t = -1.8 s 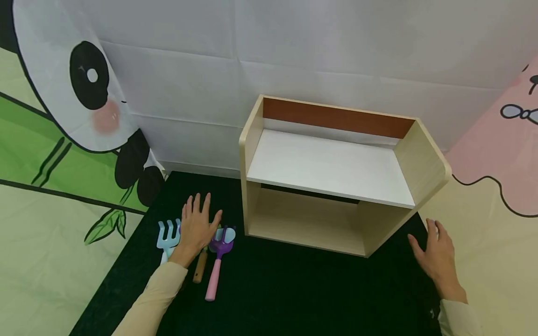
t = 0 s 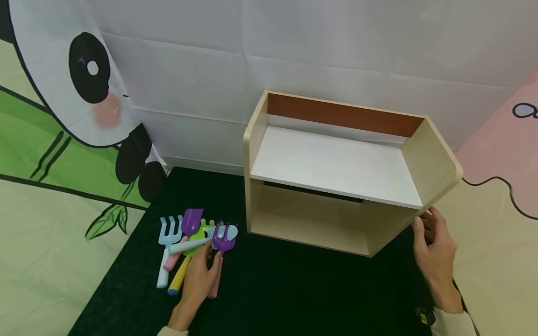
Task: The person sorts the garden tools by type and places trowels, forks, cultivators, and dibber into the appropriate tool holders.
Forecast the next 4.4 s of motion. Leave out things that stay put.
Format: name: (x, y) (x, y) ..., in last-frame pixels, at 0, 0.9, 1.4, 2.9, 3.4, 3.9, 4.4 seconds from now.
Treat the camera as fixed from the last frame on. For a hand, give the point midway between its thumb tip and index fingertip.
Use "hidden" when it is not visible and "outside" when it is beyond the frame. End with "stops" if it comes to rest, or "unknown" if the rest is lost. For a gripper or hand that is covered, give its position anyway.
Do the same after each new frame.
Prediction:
purple garden fork with pink handle: (220, 254) (221, 255) (223, 257) (224, 258) (224, 256) (229, 254) (237, 253)
left hand: (210, 247) (213, 261) (216, 263) (217, 266) (218, 264) (223, 262) (230, 262)
right hand: (413, 211) (403, 208) stops

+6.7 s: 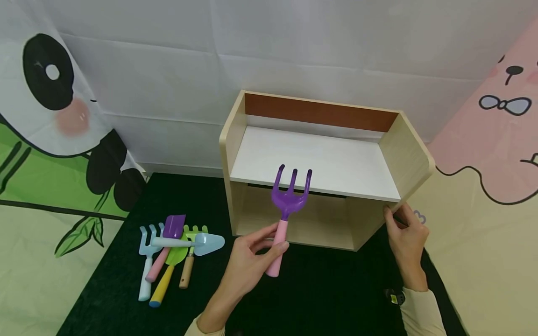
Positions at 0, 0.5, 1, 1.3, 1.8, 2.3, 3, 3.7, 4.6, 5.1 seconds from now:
purple garden fork with pink handle: (283, 221) (299, 204) (310, 186) (319, 178) (331, 169) (341, 165) (356, 163) (361, 162) stops
left hand: (276, 233) (291, 217) (303, 199) (313, 190) (327, 181) (338, 174) (354, 170) (358, 175) (356, 170) (351, 172)

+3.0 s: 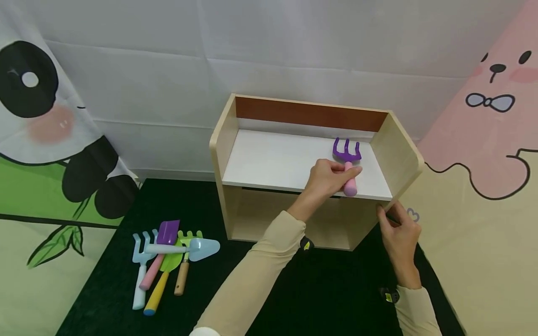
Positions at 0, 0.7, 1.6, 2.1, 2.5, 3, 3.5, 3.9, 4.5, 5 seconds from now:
left hand: (346, 170) (350, 175) (348, 170) (343, 172) (337, 178) (328, 190) (316, 201) (306, 209) (290, 218) (279, 224)

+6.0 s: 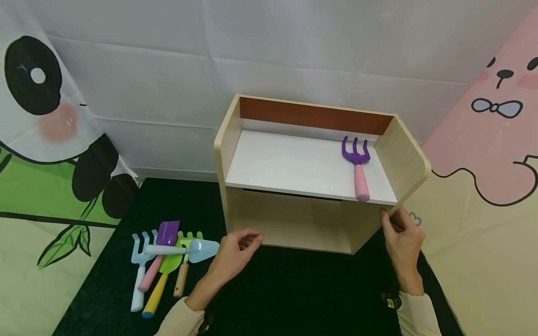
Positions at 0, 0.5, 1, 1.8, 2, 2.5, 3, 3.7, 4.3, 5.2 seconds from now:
left hand: (256, 237) (244, 239) (230, 243) (209, 245) (204, 246) (188, 247) (172, 249) (165, 245) (168, 249) (166, 257)

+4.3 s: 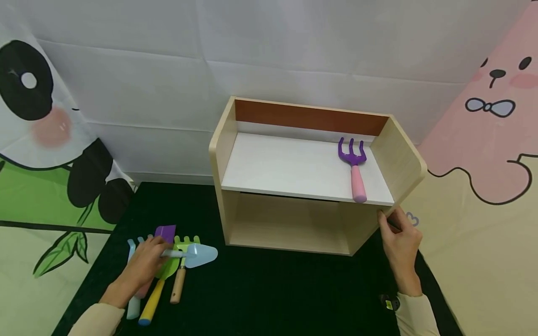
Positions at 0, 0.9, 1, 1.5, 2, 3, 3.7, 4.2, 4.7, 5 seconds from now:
light blue trowel: (182, 254) (182, 259) (182, 260) (184, 266) (197, 269) (230, 263) (254, 252) (269, 245) (283, 240) (290, 235)
left hand: (165, 253) (163, 262) (163, 264) (165, 272) (176, 276) (212, 272) (238, 262) (256, 254) (271, 249) (279, 245)

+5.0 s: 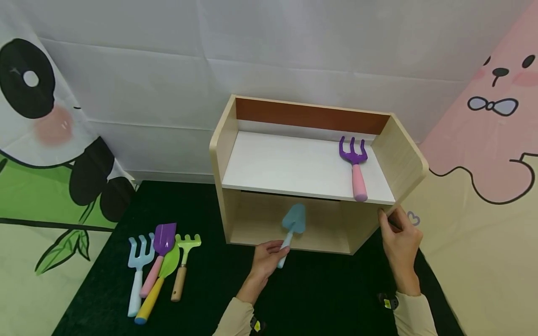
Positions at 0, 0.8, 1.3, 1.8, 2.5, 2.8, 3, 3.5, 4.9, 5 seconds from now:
light blue trowel: (290, 234) (307, 226) (315, 225) (320, 224) stops
left hand: (279, 244) (300, 236) (308, 233) (314, 231) (318, 233) (318, 233) (317, 233) (312, 234) (295, 242) (293, 242)

